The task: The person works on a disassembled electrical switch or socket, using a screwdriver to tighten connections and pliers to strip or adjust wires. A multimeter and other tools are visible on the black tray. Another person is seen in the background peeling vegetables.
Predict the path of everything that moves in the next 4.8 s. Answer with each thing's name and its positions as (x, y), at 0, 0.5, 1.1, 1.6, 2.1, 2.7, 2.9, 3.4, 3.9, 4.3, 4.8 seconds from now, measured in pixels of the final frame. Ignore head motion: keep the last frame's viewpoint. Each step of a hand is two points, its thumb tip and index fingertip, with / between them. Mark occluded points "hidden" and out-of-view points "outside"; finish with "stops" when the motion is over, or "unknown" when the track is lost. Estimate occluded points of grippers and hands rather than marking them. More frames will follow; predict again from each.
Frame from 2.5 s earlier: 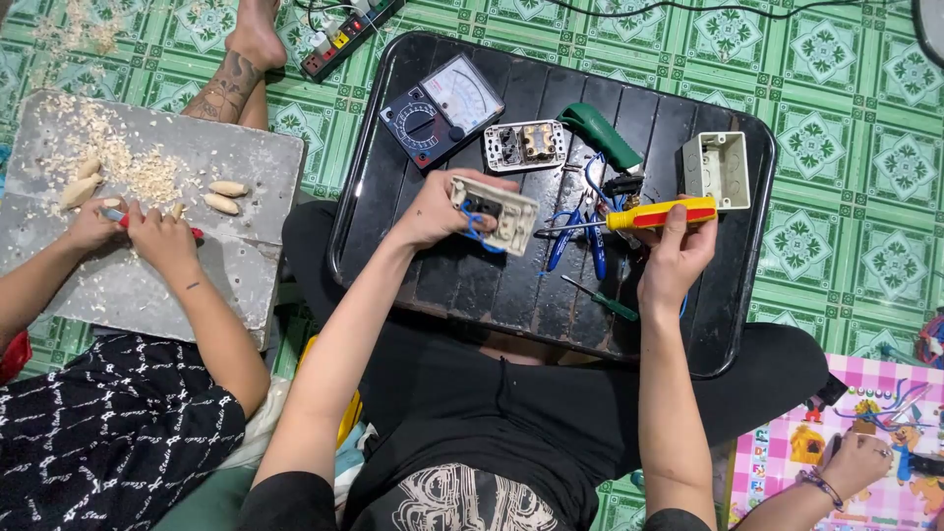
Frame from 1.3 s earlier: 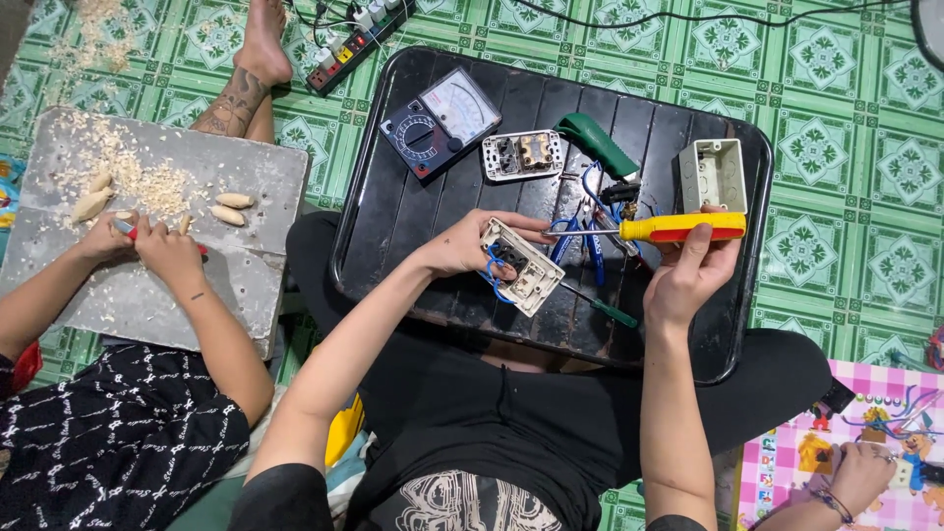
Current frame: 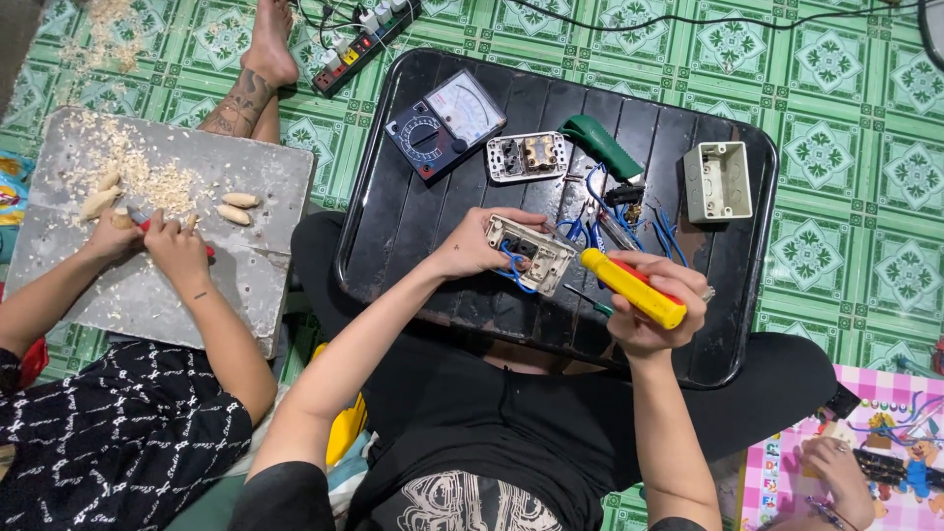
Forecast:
yellow and red screwdriver: (622, 280) (620, 282) (644, 300) (605, 301) (571, 302) (552, 241) (555, 246) (546, 252) (568, 259) (567, 270) (568, 272)
cream switch plate with blue wires: (528, 254) (528, 252) (521, 237) (516, 231) (515, 229) (514, 227) (514, 226) (511, 220) (477, 197) (485, 202) (487, 204)
left hand: (532, 269)/(544, 216) (533, 267)/(544, 214) (527, 246)/(525, 206) (526, 238)/(521, 200) (526, 235)/(519, 201) (521, 233)/(514, 192) (517, 234)/(514, 193) (517, 229)/(513, 188) (488, 201)/(473, 177) (499, 201)/(487, 185) (502, 202)/(492, 190)
right hand: (611, 299)/(656, 279) (612, 304)/(658, 286) (651, 333)/(699, 313) (599, 333)/(651, 313) (552, 320)/(600, 320) (558, 277)/(548, 260) (566, 272)/(552, 264) (559, 289)/(550, 283) (580, 283)/(593, 271) (566, 286)/(581, 266) (558, 288)/(581, 264)

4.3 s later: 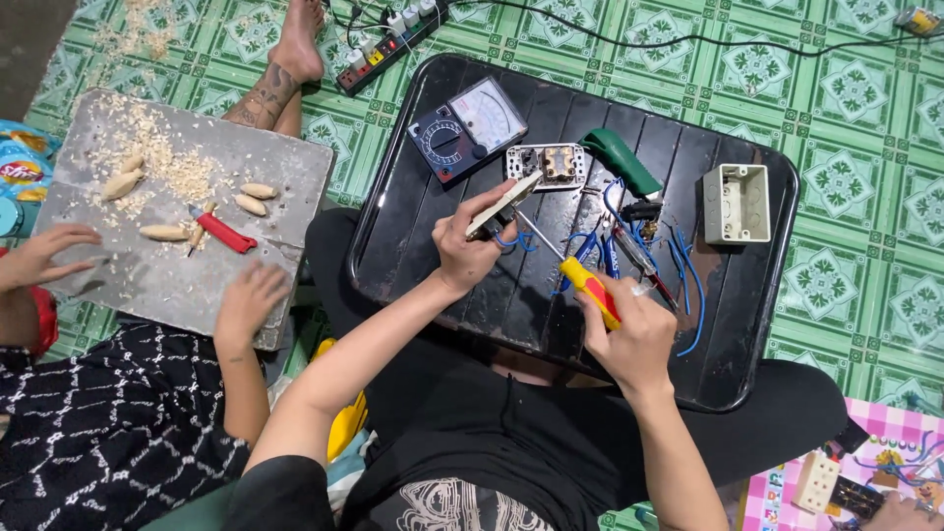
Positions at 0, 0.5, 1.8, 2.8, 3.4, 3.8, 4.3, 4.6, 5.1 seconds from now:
left hand: (517, 207)/(507, 190) (520, 208)/(511, 195) (521, 213)/(516, 204) (522, 216)/(517, 206) (522, 215)/(517, 208) (523, 215)/(516, 208) (523, 214)/(515, 198) (526, 211)/(525, 190) (524, 214)/(527, 188)
right hand: (578, 296)/(594, 278) (570, 298)/(594, 276) (568, 288)/(582, 271) (571, 291)/(584, 277) (569, 297)/(592, 277) (557, 303)/(588, 273) (543, 311)/(574, 277) (564, 289)/(580, 266) (565, 299)/(573, 275)

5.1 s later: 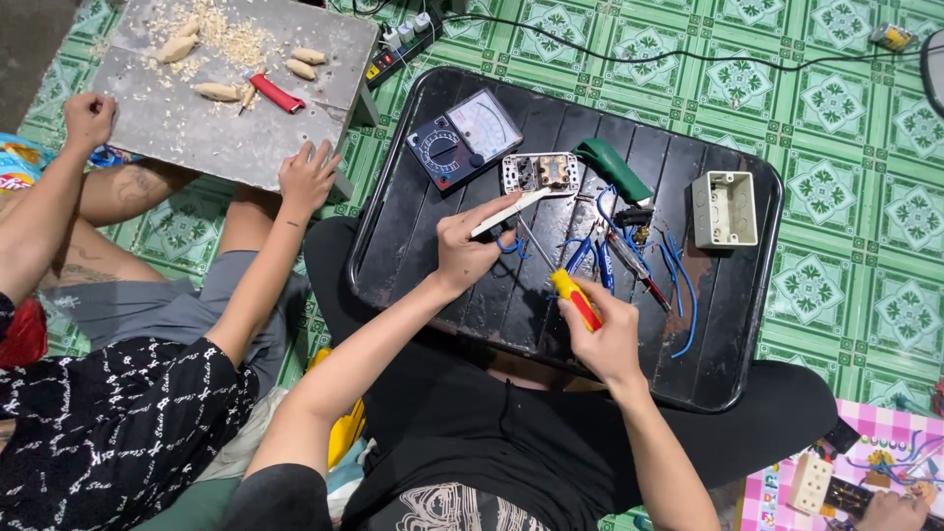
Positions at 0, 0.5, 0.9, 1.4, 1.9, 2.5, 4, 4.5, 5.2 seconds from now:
yellow and red screwdriver: (568, 291) (564, 292) (568, 293) (576, 287) (593, 283) (592, 232) (630, 225) (644, 230) (542, 254)
cream switch plate with blue wires: (509, 215) (510, 217) (511, 219) (513, 218) (509, 219) (530, 273) (538, 270) (534, 271) (524, 282)
left hand: (518, 219)/(521, 193) (515, 222)/(520, 199) (514, 223)/(520, 202) (517, 225)/(521, 202) (516, 232)/(503, 192) (526, 302)/(543, 251) (530, 276)/(547, 247) (518, 269)/(542, 247) (506, 271)/(537, 230)
right hand: (559, 301)/(566, 279) (568, 297)/(556, 287) (558, 303)/(575, 283) (570, 301)/(582, 278) (586, 300)/(634, 285) (566, 242)/(617, 188) (608, 232)/(668, 186) (627, 236)/(674, 192) (531, 282)/(548, 258)

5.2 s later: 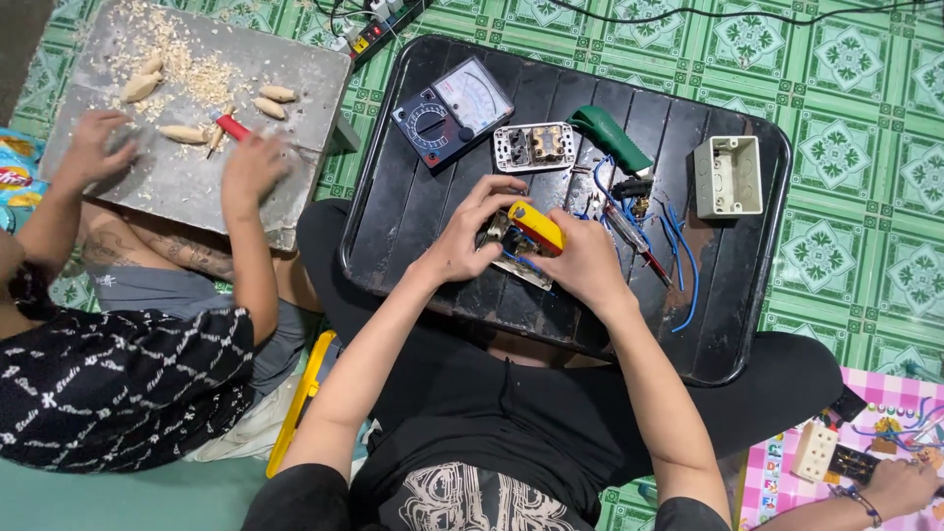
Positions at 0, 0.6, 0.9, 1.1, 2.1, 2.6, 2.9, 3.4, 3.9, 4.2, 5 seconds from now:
yellow and red screwdriver: (537, 229) (563, 224) (539, 232) (569, 221) (619, 203) (644, 201) (641, 204) (725, 210) (691, 217) (682, 210) (600, 188)
cream switch plate with blue wires: (519, 258) (519, 250) (513, 248) (528, 247) stops
left hand: (498, 248)/(529, 204) (491, 202)/(518, 191) (488, 206)/(515, 200) (487, 203)/(509, 195) (523, 184)/(505, 185) (516, 176)/(500, 178) (514, 177)/(509, 180) (569, 189)/(574, 176) (562, 209)/(568, 200) (562, 211)/(570, 202) (540, 226)/(557, 228)
right hand: (526, 259)/(543, 233) (536, 253)/(548, 231) (521, 261)/(536, 238) (546, 246)/(566, 231) (597, 219)/(618, 208) (616, 214)/(641, 193) (611, 214)/(634, 195) (718, 210)/(727, 178) (691, 233)/(695, 193) (673, 225)/(681, 187) (573, 204)/(588, 172)

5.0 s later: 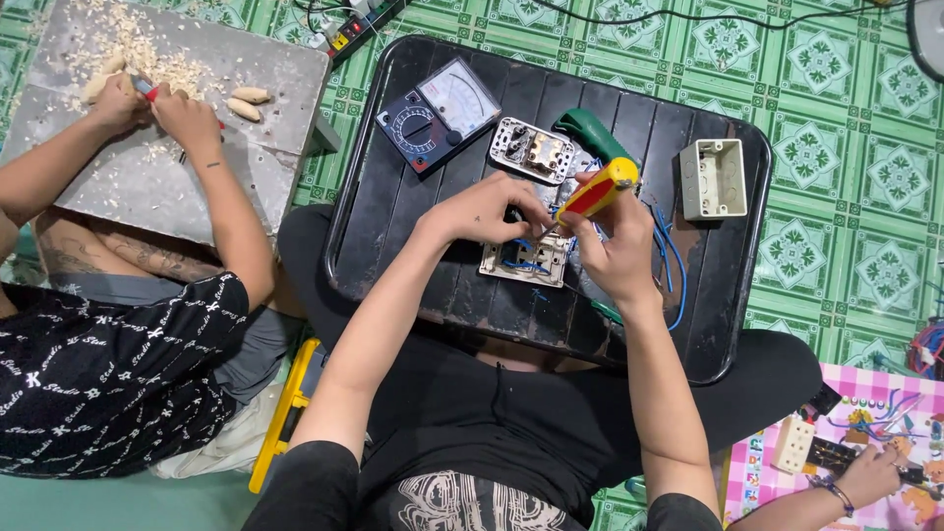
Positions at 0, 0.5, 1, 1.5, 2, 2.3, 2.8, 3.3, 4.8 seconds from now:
yellow and red screwdriver: (593, 195) (579, 203) (573, 211) (563, 206) (559, 207) (558, 209) (552, 222) stops
right hand: (566, 211)/(581, 179) (555, 222)/(572, 188) (547, 233)/(566, 194) (543, 230)/(586, 181) (569, 211)/(568, 181) (568, 208)/(561, 186) (565, 210)/(556, 208) (570, 210)/(551, 192) (552, 212)/(548, 203)

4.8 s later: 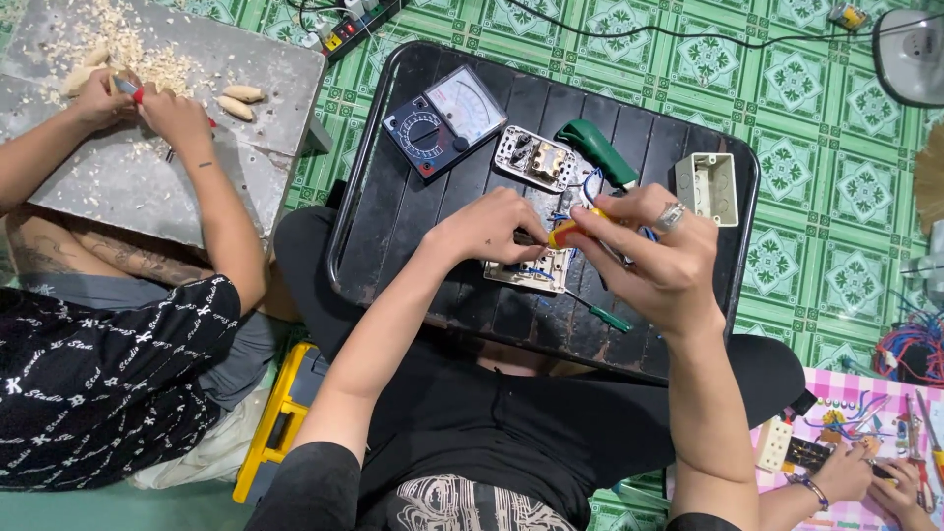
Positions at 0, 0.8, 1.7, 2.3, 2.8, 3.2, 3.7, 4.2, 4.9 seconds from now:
yellow and red screwdriver: (566, 233) (568, 230) (565, 230) (562, 236) (569, 235) (559, 238) (586, 249) (577, 253) (564, 262)
left hand: (545, 247)/(556, 249) (542, 249)/(554, 250) (544, 249)/(558, 249) (542, 251)/(553, 251) (541, 249)/(550, 251) (541, 257)/(539, 248) (537, 251)/(527, 242) (537, 251)/(537, 248) (540, 251)/(540, 251)
right hand: (570, 221)/(568, 213) (578, 219)/(565, 209) (575, 219)/(570, 212) (566, 225)/(559, 210) (575, 230)/(569, 213) (562, 235)/(562, 223) (595, 236)/(601, 209) (588, 244)/(585, 232) (561, 249)/(565, 241)

